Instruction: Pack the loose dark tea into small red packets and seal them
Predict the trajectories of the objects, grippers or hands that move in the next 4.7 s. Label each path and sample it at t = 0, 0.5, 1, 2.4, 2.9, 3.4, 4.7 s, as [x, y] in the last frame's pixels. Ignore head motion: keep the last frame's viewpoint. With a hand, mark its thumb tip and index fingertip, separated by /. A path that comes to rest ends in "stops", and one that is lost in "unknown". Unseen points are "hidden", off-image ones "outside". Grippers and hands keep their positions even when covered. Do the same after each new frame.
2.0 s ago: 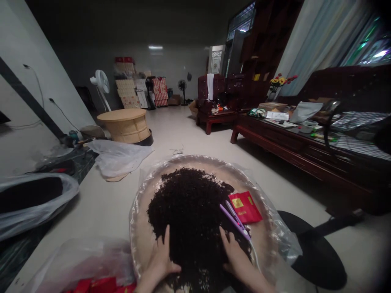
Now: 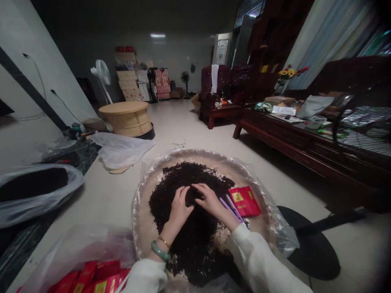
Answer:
red packet with gold label: hidden [241, 197] [246, 195] [209, 252] [197, 262] [199, 260] [193, 254]
left hand: [189, 204]/[190, 188] [174, 210]/[180, 203] [176, 216]/[181, 211] [203, 253]/[203, 250] [199, 244]/[202, 254] [197, 248]/[202, 247] [192, 239]/[197, 243]
right hand: [198, 200]/[190, 186] [242, 208]/[246, 199] [251, 200]/[249, 201] [222, 242]/[215, 223] [206, 244]/[198, 230] [200, 243]/[202, 241] [190, 258]/[194, 269]

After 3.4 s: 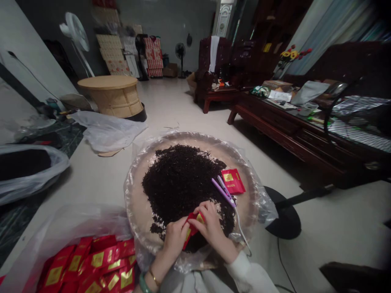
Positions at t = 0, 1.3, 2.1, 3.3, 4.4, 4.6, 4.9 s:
red packet with gold label: [190, 230] [185, 226] [183, 206] [179, 217] [170, 215] [168, 215] [171, 218]
red packet with gold label: [202, 217] [199, 222] [199, 222] [199, 222] [198, 217] [214, 192] [219, 198]
left hand: [188, 221]/[194, 220] [184, 214]/[189, 217] [179, 216]/[177, 196] [182, 202]/[192, 209] [167, 193]/[182, 203] [166, 194]/[180, 203] [168, 197]/[181, 208]
right hand: [191, 217]/[193, 215] [182, 229]/[186, 238] [190, 199]/[179, 203] [178, 205]/[190, 216] [209, 214]/[208, 211] [220, 192]/[221, 186] [233, 233]/[216, 209]

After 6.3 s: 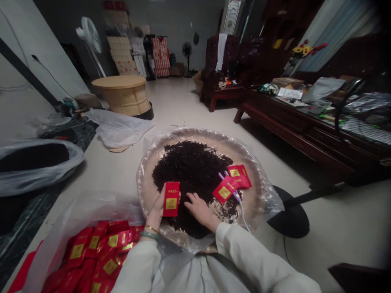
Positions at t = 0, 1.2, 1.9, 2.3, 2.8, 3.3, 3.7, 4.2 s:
red packet with gold label: [172, 199] [193, 196] [185, 197] [185, 203] [186, 201] [186, 201] [187, 199] [190, 194]
left hand: [167, 183]/[180, 187] [198, 201]/[193, 194] [191, 200]/[188, 194] [186, 206]/[186, 197] [191, 206]/[186, 192] [190, 205]/[186, 191] [191, 204]/[185, 190] [194, 201]/[188, 186]
right hand: [188, 207]/[185, 207] [211, 169]/[200, 173] [195, 188]/[187, 183] [188, 203]/[186, 200] [204, 175]/[203, 157] [196, 165]/[193, 153] [196, 164]/[192, 158] [198, 187]/[188, 182]

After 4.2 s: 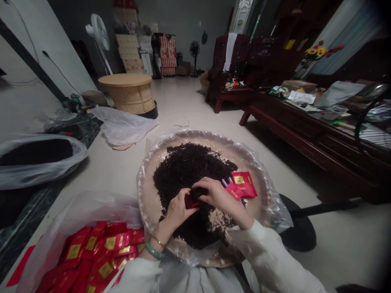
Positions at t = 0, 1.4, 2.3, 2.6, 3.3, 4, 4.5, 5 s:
red packet with gold label: [191, 201] [195, 209] [179, 202] [164, 202] [170, 204] [188, 209] [194, 206] [191, 204]
left hand: [195, 208]/[190, 192] [195, 206]/[195, 204] [186, 208]/[180, 199] [171, 202]/[167, 194] [177, 202]/[173, 196] [192, 215]/[190, 204] [197, 212]/[196, 203] [196, 207]/[193, 197]
right hand: [201, 196]/[191, 189] [194, 196]/[201, 202] [205, 189]/[202, 189] [200, 213]/[195, 207] [185, 229]/[179, 217] [201, 202]/[197, 199] [201, 201]/[194, 197] [206, 191]/[202, 189]

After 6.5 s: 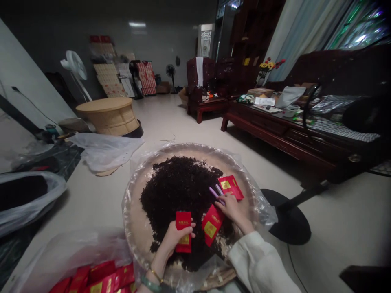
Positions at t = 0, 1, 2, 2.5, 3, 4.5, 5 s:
red packet with gold label: [183, 232] [186, 237] [186, 230] [185, 229] [184, 228] outside hidden
purple heat sealer: [218, 195] [193, 216] [194, 209] [193, 207] [193, 203] [220, 201] [220, 201]
left hand: [193, 227]/[192, 220] [197, 228]/[196, 222] [179, 209]/[196, 217] [180, 208]/[195, 215] [179, 208]/[194, 217] [180, 213]/[191, 218] [188, 216]/[191, 217]
right hand: [216, 202]/[216, 199] [198, 221]/[193, 216] [192, 210]/[192, 212] [191, 208]/[190, 208] [193, 204]/[192, 203] [183, 201]/[179, 202] [218, 220]/[215, 218]

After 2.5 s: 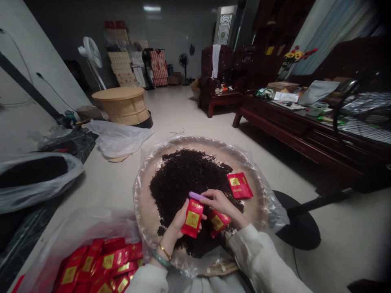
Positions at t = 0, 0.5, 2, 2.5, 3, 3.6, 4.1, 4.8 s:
red packet with gold label: [192, 218] [191, 217] [114, 279] hidden hidden hidden hidden hidden
red packet with gold label: hidden hidden hidden hidden hidden [200, 213] [191, 216] [194, 230]
purple heat sealer: [201, 199] [201, 195] [227, 196] stops
left hand: [188, 198]/[202, 207] [187, 198]/[201, 208] [187, 203]/[198, 209] [195, 207]/[198, 208] [193, 208]/[195, 208] [203, 216]/[204, 205] [188, 215]/[188, 203] [188, 212]/[190, 214]
right hand: [199, 199]/[198, 200] [201, 196]/[199, 194] [192, 192]/[187, 192] [223, 214]/[221, 211] [221, 213]/[218, 208] [220, 205]/[215, 203] [205, 212]/[196, 205] [199, 217]/[190, 208]

